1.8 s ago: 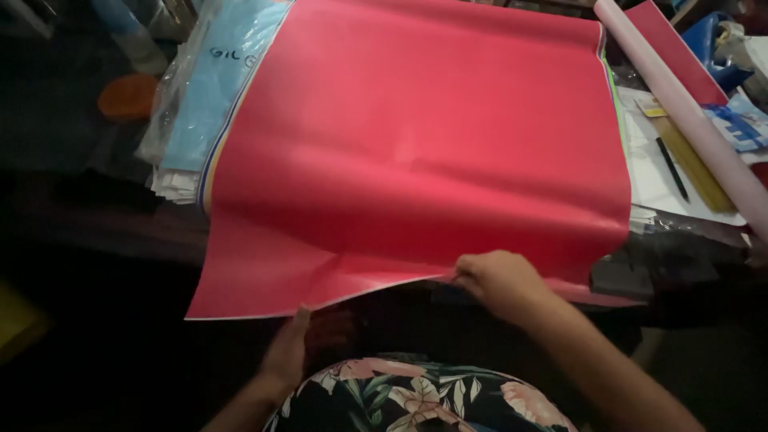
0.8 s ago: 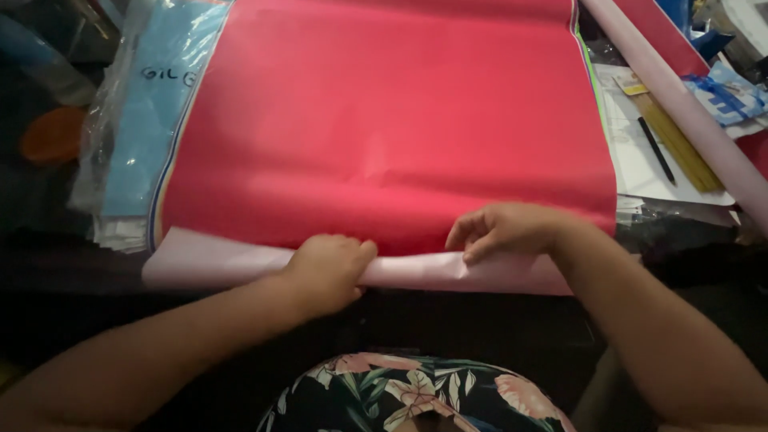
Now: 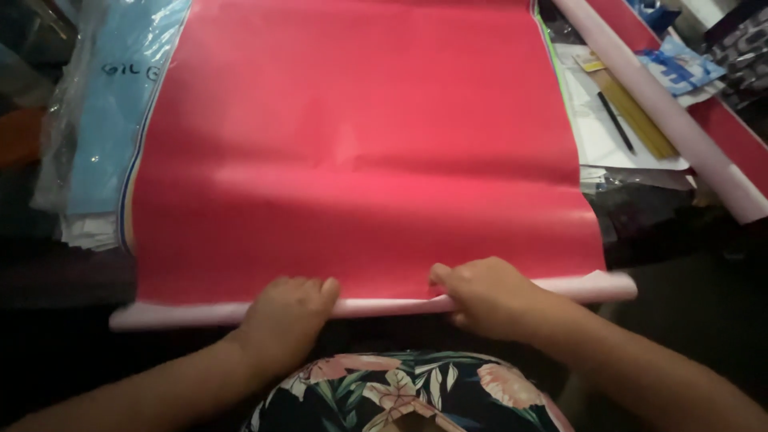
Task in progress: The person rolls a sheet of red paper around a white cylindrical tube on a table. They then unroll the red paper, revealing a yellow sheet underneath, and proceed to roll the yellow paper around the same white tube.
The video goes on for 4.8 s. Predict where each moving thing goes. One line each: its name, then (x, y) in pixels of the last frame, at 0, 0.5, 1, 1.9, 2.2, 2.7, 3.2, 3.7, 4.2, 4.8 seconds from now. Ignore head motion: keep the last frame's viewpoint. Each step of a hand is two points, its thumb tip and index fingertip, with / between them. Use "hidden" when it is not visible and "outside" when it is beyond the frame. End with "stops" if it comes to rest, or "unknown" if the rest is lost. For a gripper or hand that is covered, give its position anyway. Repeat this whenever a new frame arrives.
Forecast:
red paper sheet with pale pink back: (360, 162) (360, 163) (359, 150) (358, 137) (356, 133) (356, 139) (369, 140) (362, 135) (373, 127) (365, 98)
left hand: (312, 314)/(322, 308) (311, 308)/(319, 294) (247, 321)/(271, 278) (262, 305)/(277, 273) (262, 288)/(273, 275) (254, 307)/(265, 284) (265, 292)/(280, 251) (290, 293)/(294, 260) (297, 265)/(297, 246) (283, 218)/(281, 203)
right hand: (458, 319)/(435, 285) (465, 312)/(439, 275) (486, 305)/(449, 261) (457, 292)/(433, 263) (467, 282)/(446, 260) (473, 268)/(452, 249) (462, 289)/(436, 251) (470, 254)/(464, 239) (482, 248)/(484, 233) (496, 192)/(505, 182)

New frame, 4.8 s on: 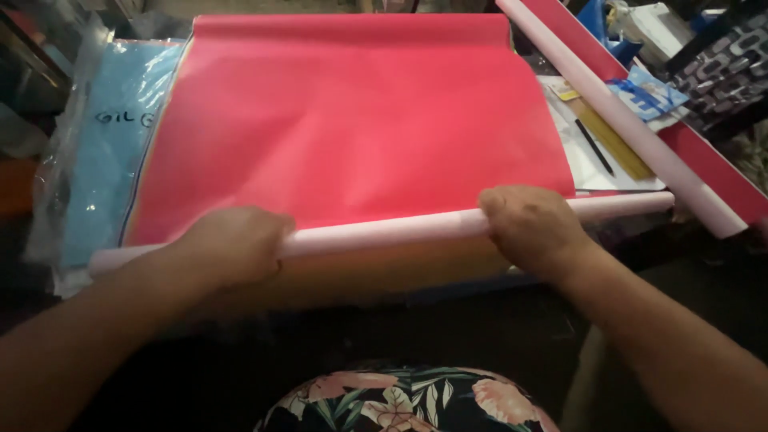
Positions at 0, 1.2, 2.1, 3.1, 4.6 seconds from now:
red paper sheet with pale pink back: (358, 138) (358, 89) (354, 78) (341, 85) (342, 88)
left hand: (281, 258)/(278, 241) (282, 180)/(274, 170) (286, 174)/(285, 156) (258, 179)/(255, 165) (271, 178)/(267, 169)
right hand: (488, 221)/(495, 212) (477, 162)/(488, 145) (467, 154)/(478, 132) (440, 157)/(448, 138) (446, 160)/(453, 143)

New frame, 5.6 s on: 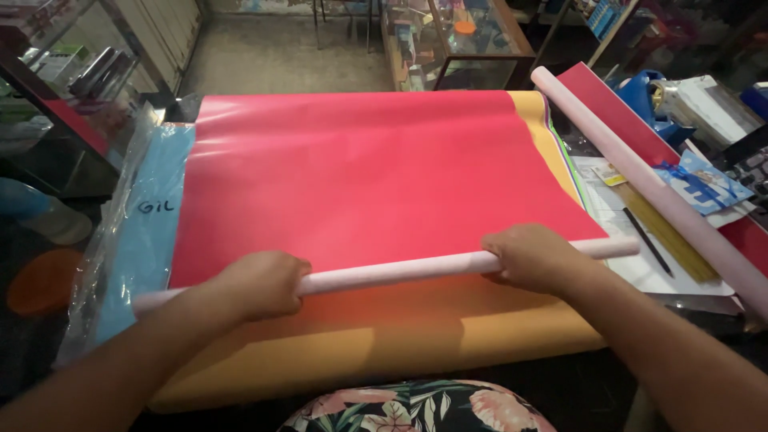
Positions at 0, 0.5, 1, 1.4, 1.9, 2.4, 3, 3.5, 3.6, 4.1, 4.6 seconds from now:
left hand: (294, 300)/(296, 294) (293, 276)/(290, 266) (301, 289)/(293, 282) (288, 290)/(291, 285) (282, 278)/(282, 262) (297, 275)/(292, 272) (299, 280)/(297, 262) (303, 280)/(298, 265) (304, 289)/(295, 278) (307, 297)/(299, 282) (301, 286)/(297, 268)
right hand: (489, 278)/(493, 261) (487, 274)/(492, 255) (490, 261)/(502, 244) (487, 266)/(494, 248) (479, 267)/(487, 249) (486, 261)/(498, 249) (488, 281)/(492, 257) (492, 284)/(493, 265) (489, 280)/(497, 259) (486, 264)/(501, 247) (481, 271)/(487, 246)

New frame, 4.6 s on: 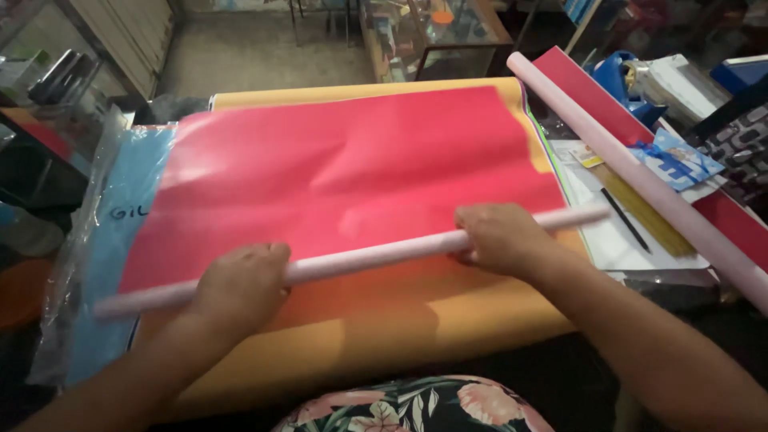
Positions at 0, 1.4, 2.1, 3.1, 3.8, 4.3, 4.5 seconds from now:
red paper sheet with pale pink back: (348, 192) (371, 221) (355, 221) (357, 229) (380, 243) (382, 257) (366, 267)
left hand: (281, 284)/(275, 266) (282, 292)/(278, 274) (298, 293)/(285, 269) (301, 277)/(291, 254) (316, 256)/(308, 257) (328, 281)/(318, 244) (306, 299)/(292, 268)
right hand: (461, 258)/(466, 234) (462, 264)/(476, 241) (457, 253)/(466, 239) (463, 250)/(478, 226) (495, 245)/(515, 241) (492, 252)/(503, 234) (473, 257)/(489, 240)

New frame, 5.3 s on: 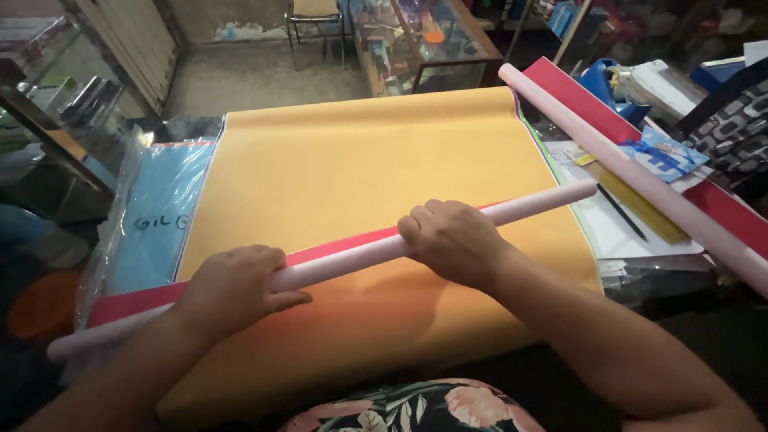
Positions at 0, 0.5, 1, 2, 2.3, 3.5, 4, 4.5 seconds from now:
red paper sheet with pale pink back: (336, 262) (302, 260) (284, 264) (284, 261) (312, 275) (336, 299) (387, 270) (638, 133)
left hand: (303, 300)/(275, 280) (268, 291)/(254, 275) (251, 280)/(242, 281) (269, 271)/(253, 270) (314, 297)/(296, 280) (328, 321)/(304, 301) (249, 279)/(246, 272) (254, 269)/(250, 267)
right hand: (401, 245)/(417, 232) (461, 200)/(475, 153) (620, 142)/(514, 140) (560, 160)/(518, 170) (387, 286)/(394, 235) (445, 296)/(451, 271) (529, 275)/(536, 265) (669, 195)/(717, 189)

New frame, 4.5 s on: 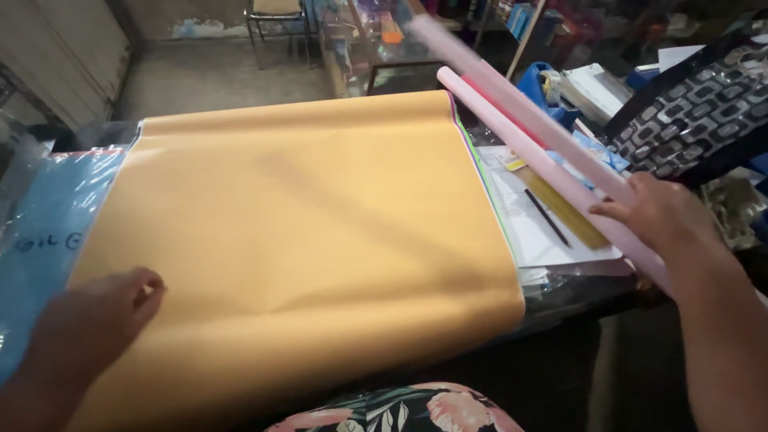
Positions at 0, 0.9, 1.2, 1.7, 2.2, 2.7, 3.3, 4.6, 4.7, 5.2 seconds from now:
red paper sheet with pale pink back: (558, 142) (594, 181) (597, 185) (603, 190) (603, 190) (603, 190) hidden hidden hidden hidden
stack of colored sheets with yellow top: (300, 230) (300, 230) (300, 230) (300, 230) (300, 230) (300, 230) (306, 278) (244, 385) (231, 392) (253, 374)
left hand: (153, 294)/(150, 291) (211, 315)/(184, 296) (207, 318)/(178, 289) (213, 314)/(188, 318) (228, 384)/(184, 357) outside/(171, 413) outside outside outside outside
right hand: (587, 204)/(634, 197) (593, 188)/(615, 195) (598, 191)/(618, 181) (523, 283)/(525, 252) (497, 296)/(501, 269) (459, 310)/(468, 277) outside outside outside outside

